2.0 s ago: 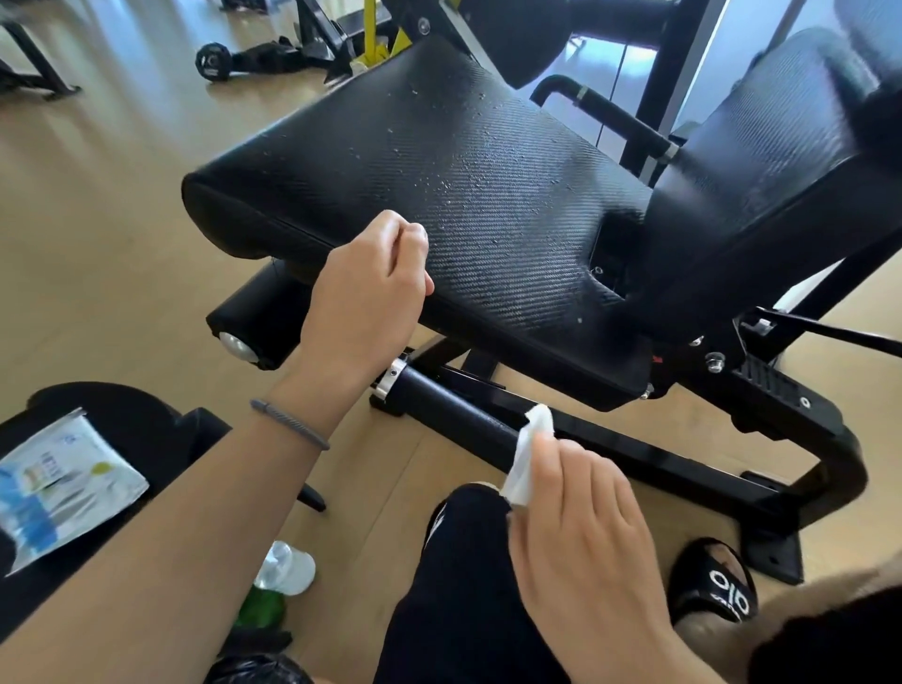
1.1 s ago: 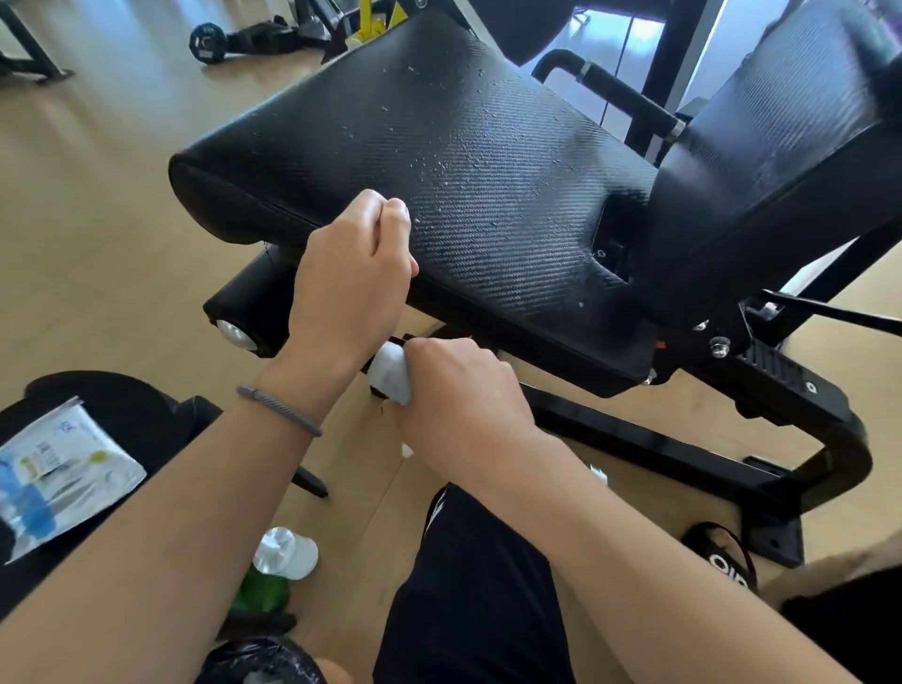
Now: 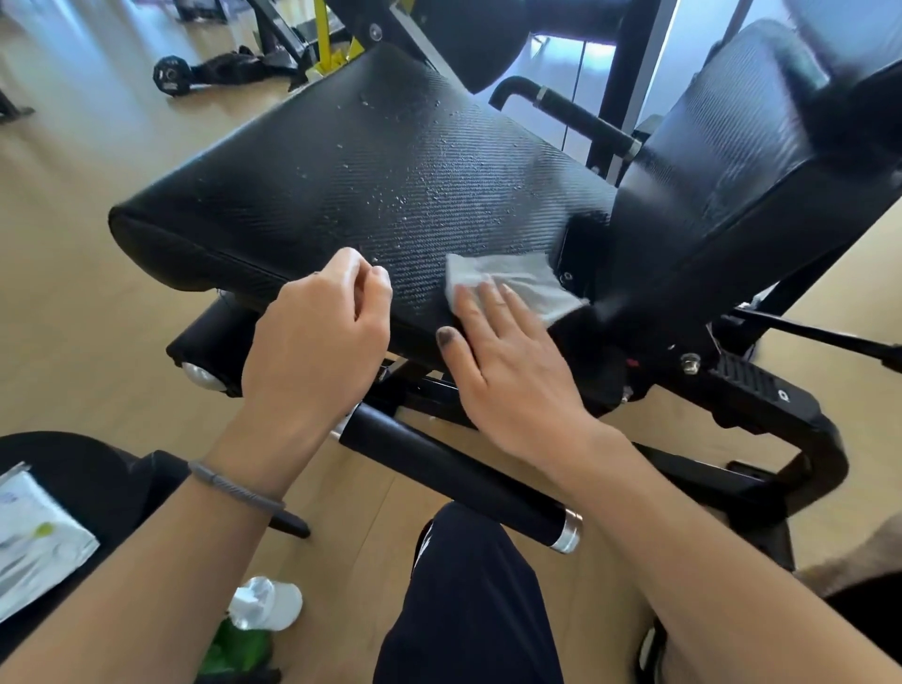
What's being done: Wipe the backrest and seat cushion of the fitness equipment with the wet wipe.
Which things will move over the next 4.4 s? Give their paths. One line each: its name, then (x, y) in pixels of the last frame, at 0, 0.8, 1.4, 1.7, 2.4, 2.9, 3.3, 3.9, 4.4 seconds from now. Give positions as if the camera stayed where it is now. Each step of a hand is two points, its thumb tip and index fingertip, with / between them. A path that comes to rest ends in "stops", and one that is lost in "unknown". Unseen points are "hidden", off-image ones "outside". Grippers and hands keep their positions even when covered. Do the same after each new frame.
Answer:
white wet wipe: (510, 286) (562, 311) (562, 310) (523, 342) (376, 261) (433, 294) (474, 313) (445, 299) (406, 274)
left hand: (380, 263)/(380, 295) (360, 263)/(374, 295) (363, 258)/(378, 294) (358, 260)/(380, 290) (286, 267)/(256, 256) (245, 256)/(262, 261) (206, 278)/(230, 282) (204, 274)/(236, 283) (181, 282)/(217, 284)
right hand: (445, 327)/(461, 276) (577, 356)/(560, 312) (577, 352)/(564, 311) (525, 402)/(480, 371) (384, 340)/(338, 308) (442, 371)/(404, 344) (490, 389)/(456, 370) (454, 382)/(432, 364) (414, 347)/(364, 321)

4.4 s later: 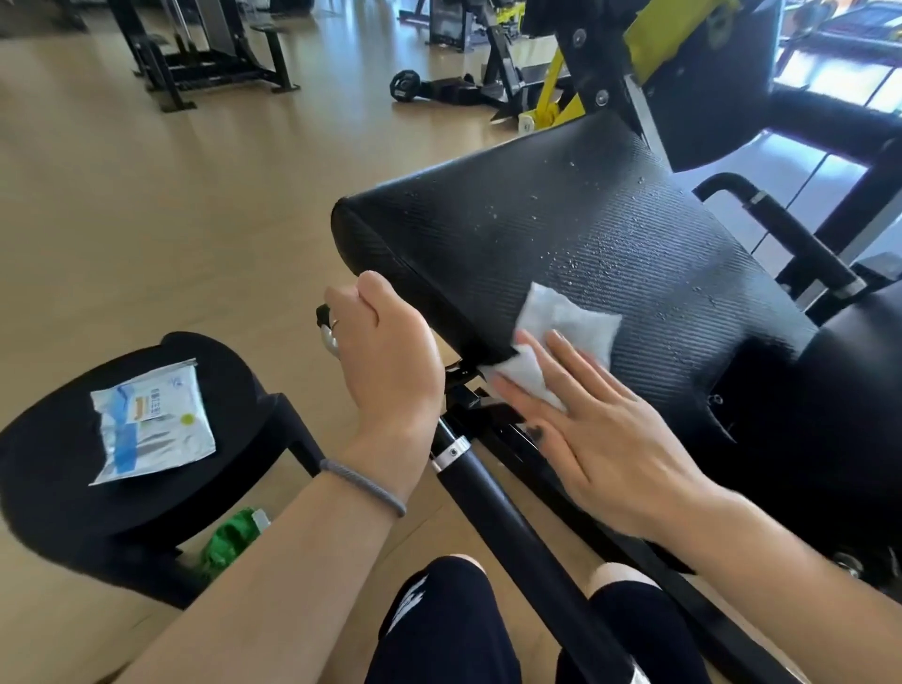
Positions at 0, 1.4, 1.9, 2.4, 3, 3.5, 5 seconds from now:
white wet wipe: (557, 343) (590, 305) (610, 231) (467, 192) (507, 173) (630, 215) (699, 261)
left hand: (371, 282)/(397, 294) (424, 266)/(413, 273) (363, 196)/(327, 191) (354, 198)/(331, 195) (351, 206)/(325, 192) (449, 213)/(446, 186) (569, 284)/(542, 279)
right hand: (535, 415)/(498, 369) (554, 348)/(549, 291) (572, 239)/(565, 216) (446, 204)/(418, 193) (490, 178)/(464, 166) (596, 229)/(591, 199) (655, 256)/(659, 254)

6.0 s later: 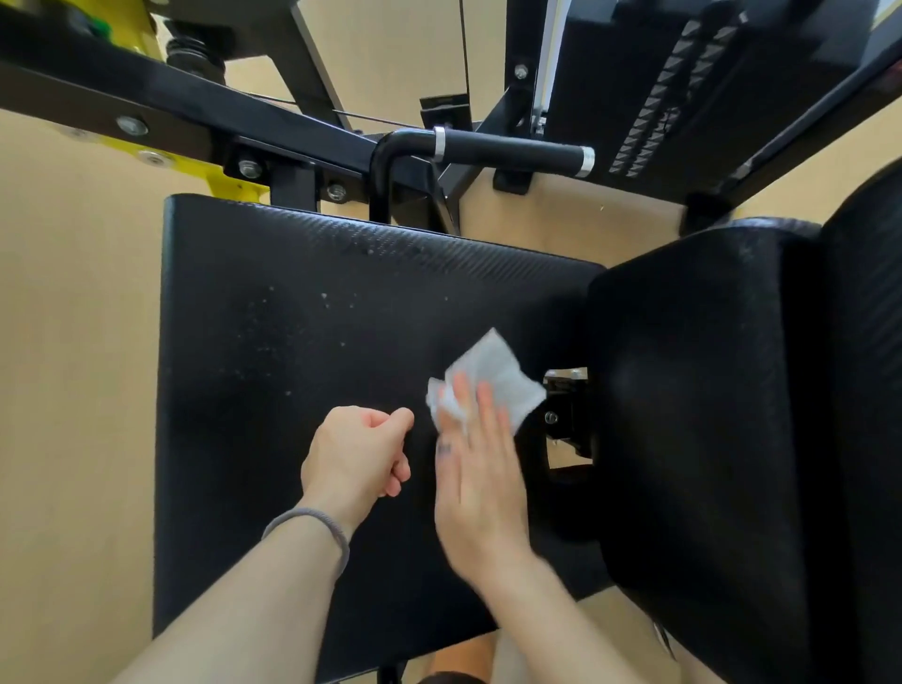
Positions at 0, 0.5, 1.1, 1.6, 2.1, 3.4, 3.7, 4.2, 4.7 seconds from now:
white wet wipe: (486, 386) (508, 391) (387, 259) (429, 248) (555, 247) (288, 309) (284, 287) (172, 408) (362, 454)
left hand: (401, 415)/(404, 461) (400, 413)/(398, 460) (401, 406)/(403, 458) (401, 410)/(401, 463) (399, 409)/(396, 462) (407, 439)/(402, 482) (326, 538)/(310, 601) (321, 534)/(317, 590) (324, 528)/(311, 595)
right hand: (446, 438)/(447, 377) (454, 437)/(467, 382) (362, 309)/(347, 273) (393, 287)/(384, 249) (508, 215)/(491, 258) (276, 372)/(243, 338) (248, 360)/(223, 318) (179, 477)/(149, 455) (381, 518)/(340, 481)

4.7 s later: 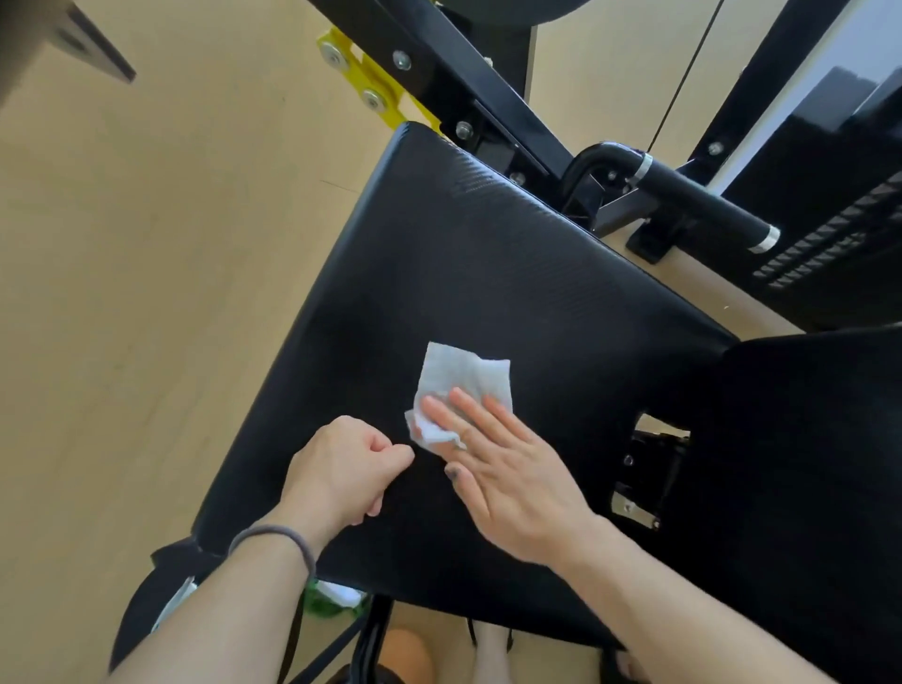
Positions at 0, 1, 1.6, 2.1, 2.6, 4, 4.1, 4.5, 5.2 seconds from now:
white wet wipe: (459, 395) (527, 280) (676, 270) (601, 222) (740, 88) (704, 213) (660, 191) (653, 185) (575, 264)
left hand: (400, 441)/(373, 489) (441, 299)/(451, 343) (477, 268)/(483, 276) (479, 270)/(487, 280) (481, 269)/(488, 284) (480, 269)/(487, 288) (481, 267)/(489, 289) (480, 268)/(483, 291) (481, 265)/(496, 290)
right hand: (454, 458)/(429, 410) (494, 339)/(482, 293) (679, 266)/(657, 295) (599, 224)/(579, 246) (716, 96)/(710, 108) (692, 237)/(694, 223) (657, 215)/(661, 204) (648, 214)/(657, 204) (527, 279)/(563, 226)

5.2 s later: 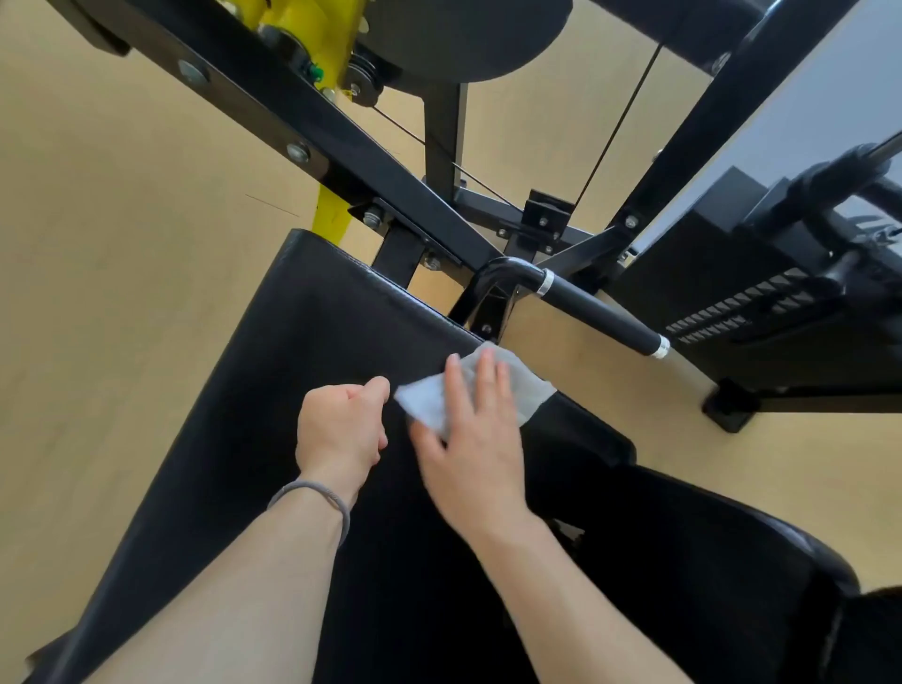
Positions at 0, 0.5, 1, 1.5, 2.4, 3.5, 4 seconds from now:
white wet wipe: (474, 389) (433, 443) (337, 394) (370, 445) (399, 466) (201, 644) (227, 647)
left hand: (378, 389)/(388, 430) (242, 464)/(232, 538) (257, 532)/(241, 595) (256, 534)/(240, 595) (103, 637)/(18, 607) (102, 628)/(80, 578) (103, 628)/(81, 577)
right hand: (425, 406)/(465, 346) (392, 478)/(436, 416) (323, 445)/(320, 383) (350, 494)/(349, 433) (361, 498)/(385, 437) outside/(166, 640) outside/(206, 624)

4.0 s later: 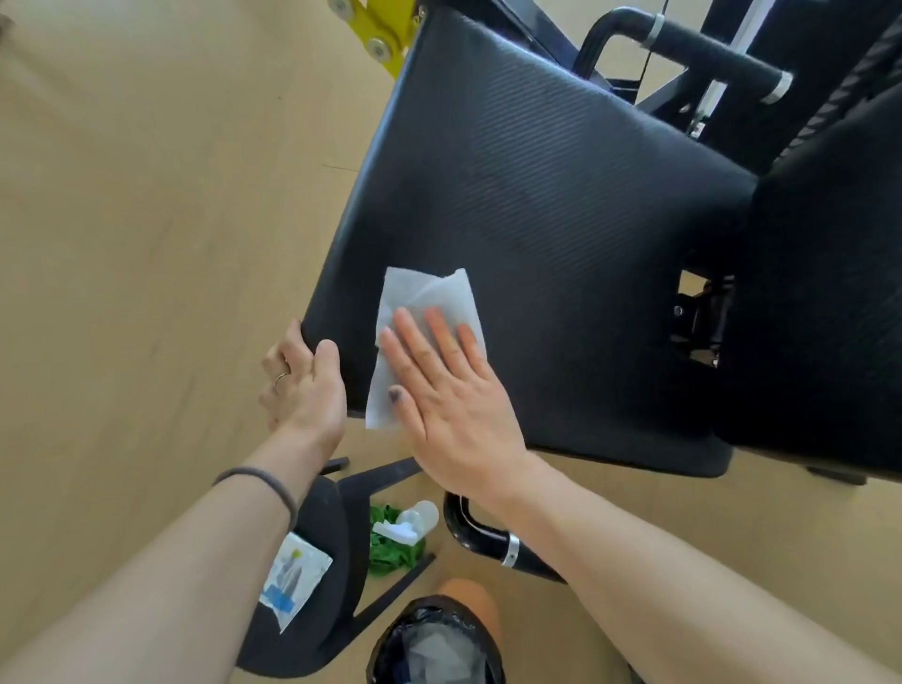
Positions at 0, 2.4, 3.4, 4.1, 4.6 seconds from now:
white wet wipe: (424, 336) (377, 371) (283, 339) (304, 329) (318, 328)
left hand: (314, 342)/(287, 318) (277, 321)/(322, 333) (279, 331)/(329, 344) (294, 372)/(331, 339) (311, 377)/(330, 343)
right hand: (405, 378)/(402, 322) (340, 366)/(383, 329) (262, 389)/(273, 353) (330, 374)/(342, 349) (320, 372)/(345, 353)

